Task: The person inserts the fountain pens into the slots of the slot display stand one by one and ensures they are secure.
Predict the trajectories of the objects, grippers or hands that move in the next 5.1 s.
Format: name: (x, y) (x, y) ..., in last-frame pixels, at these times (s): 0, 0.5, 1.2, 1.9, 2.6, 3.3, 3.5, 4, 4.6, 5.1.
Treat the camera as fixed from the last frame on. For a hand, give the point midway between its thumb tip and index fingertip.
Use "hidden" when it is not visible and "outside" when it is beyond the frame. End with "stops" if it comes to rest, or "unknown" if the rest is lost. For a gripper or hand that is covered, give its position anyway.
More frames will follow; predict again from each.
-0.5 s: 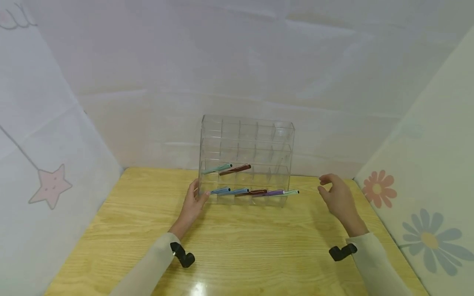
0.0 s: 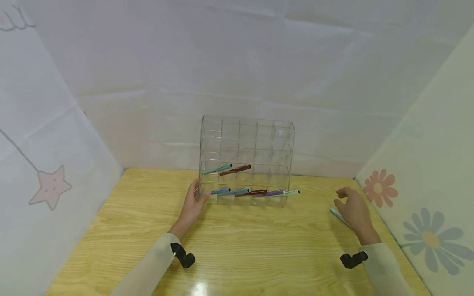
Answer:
light blue fountain pen: (342, 220) (342, 220) (338, 215) (340, 219) (327, 203) (321, 186) (322, 182) (319, 175) (312, 163) (300, 157)
right hand: (329, 197) (331, 209) (331, 213) (328, 204) (324, 188) (319, 173) (318, 170) (317, 163) (310, 154) (300, 146)

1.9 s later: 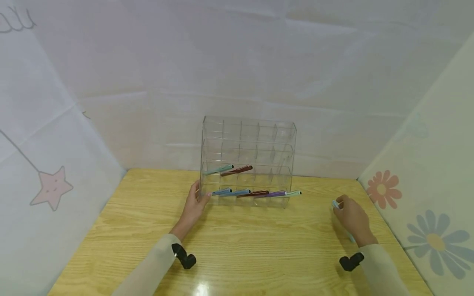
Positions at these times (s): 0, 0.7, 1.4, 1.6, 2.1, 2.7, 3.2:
light blue fountain pen: (343, 221) (330, 204) (324, 188) (324, 183) (321, 176) (314, 164) (302, 158)
right hand: (330, 205) (326, 189) (322, 174) (321, 171) (319, 164) (313, 154) (302, 147)

